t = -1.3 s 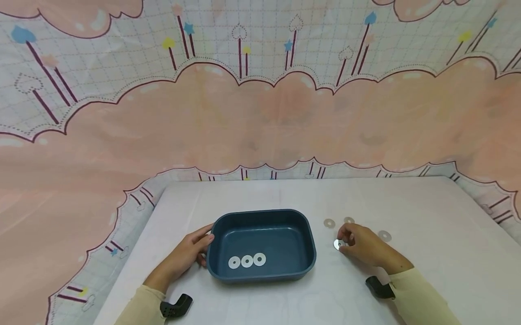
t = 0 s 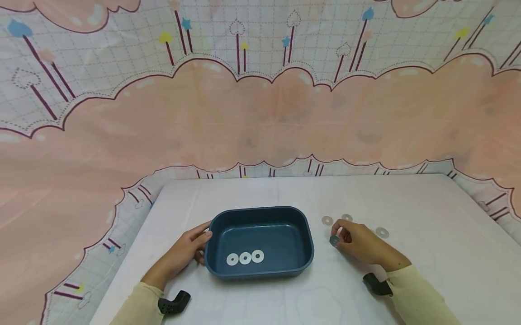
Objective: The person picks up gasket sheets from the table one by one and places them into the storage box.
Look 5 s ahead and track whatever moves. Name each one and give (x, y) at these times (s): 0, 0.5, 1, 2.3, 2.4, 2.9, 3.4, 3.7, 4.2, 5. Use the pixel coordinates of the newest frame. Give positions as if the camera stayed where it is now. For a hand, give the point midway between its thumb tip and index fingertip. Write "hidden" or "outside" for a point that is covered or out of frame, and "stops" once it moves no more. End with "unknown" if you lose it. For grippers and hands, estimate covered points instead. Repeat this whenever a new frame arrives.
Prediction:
round metal gasket washer: (335, 240) (330, 236) (320, 228) (249, 215) (246, 218) (237, 231) (236, 240) stops
right hand: (329, 241) (325, 237) (315, 230) (243, 215) (239, 218) (232, 232) (229, 239) (231, 239) (231, 237) (254, 223)

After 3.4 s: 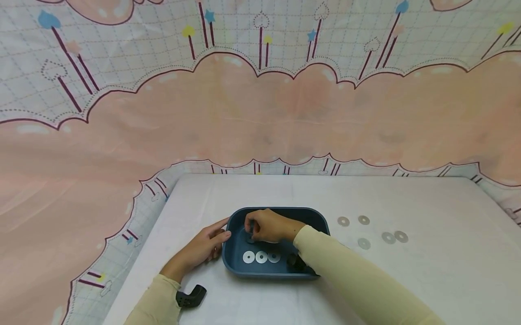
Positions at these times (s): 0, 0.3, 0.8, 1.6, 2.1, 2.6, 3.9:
right hand: (244, 236) (245, 237) (246, 235) (271, 222) (301, 218) (322, 214) (336, 220)

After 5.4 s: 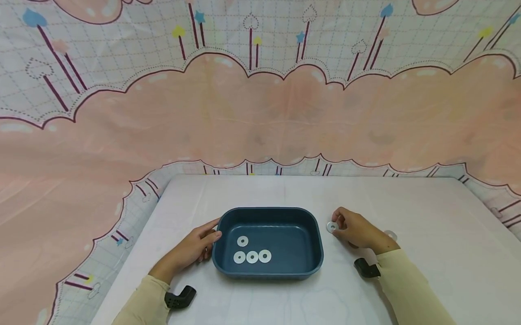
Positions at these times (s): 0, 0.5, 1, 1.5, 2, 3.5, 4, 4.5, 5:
round metal gasket washer: (332, 227) (332, 227) (331, 225) (327, 217) (308, 206) (259, 210) (254, 220) (256, 231) (257, 238)
right hand: (327, 228) (328, 227) (327, 226) (323, 217) (305, 207) (255, 209) (251, 219) (250, 232) (252, 237)

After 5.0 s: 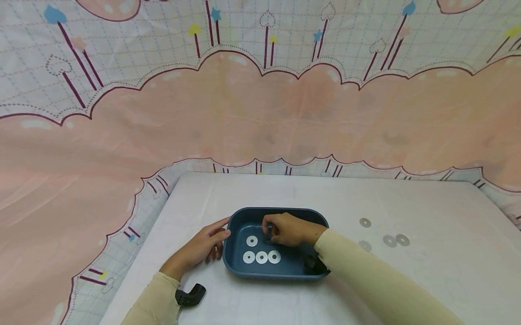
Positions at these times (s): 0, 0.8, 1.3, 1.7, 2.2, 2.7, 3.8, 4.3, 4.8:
right hand: (262, 237) (262, 238) (272, 224) (288, 224) (309, 231) (328, 235) (356, 242) (357, 244) (359, 246)

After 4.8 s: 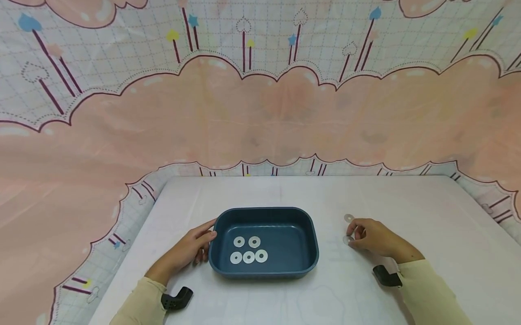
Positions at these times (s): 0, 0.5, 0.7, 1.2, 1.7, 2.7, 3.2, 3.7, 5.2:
round metal gasket washer: (348, 240) (347, 240) (347, 240) (345, 240) (342, 241) (325, 232) (303, 226) (286, 224) (269, 243)
right hand: (343, 241) (343, 241) (342, 241) (339, 240) (337, 240) (320, 233) (298, 227) (281, 226) (263, 243)

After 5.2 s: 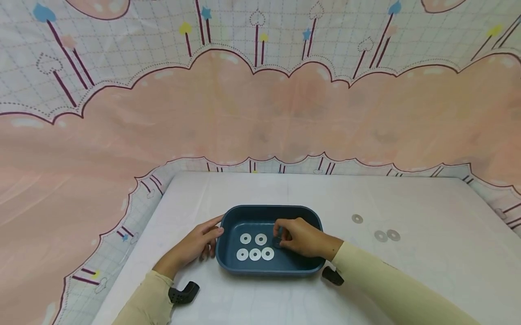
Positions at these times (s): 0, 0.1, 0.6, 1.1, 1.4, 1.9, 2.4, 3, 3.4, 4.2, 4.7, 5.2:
right hand: (271, 240) (271, 241) (270, 242) (271, 240) (271, 237) (284, 223) (307, 217) (330, 210) (342, 208) (352, 214) (354, 217) (353, 220)

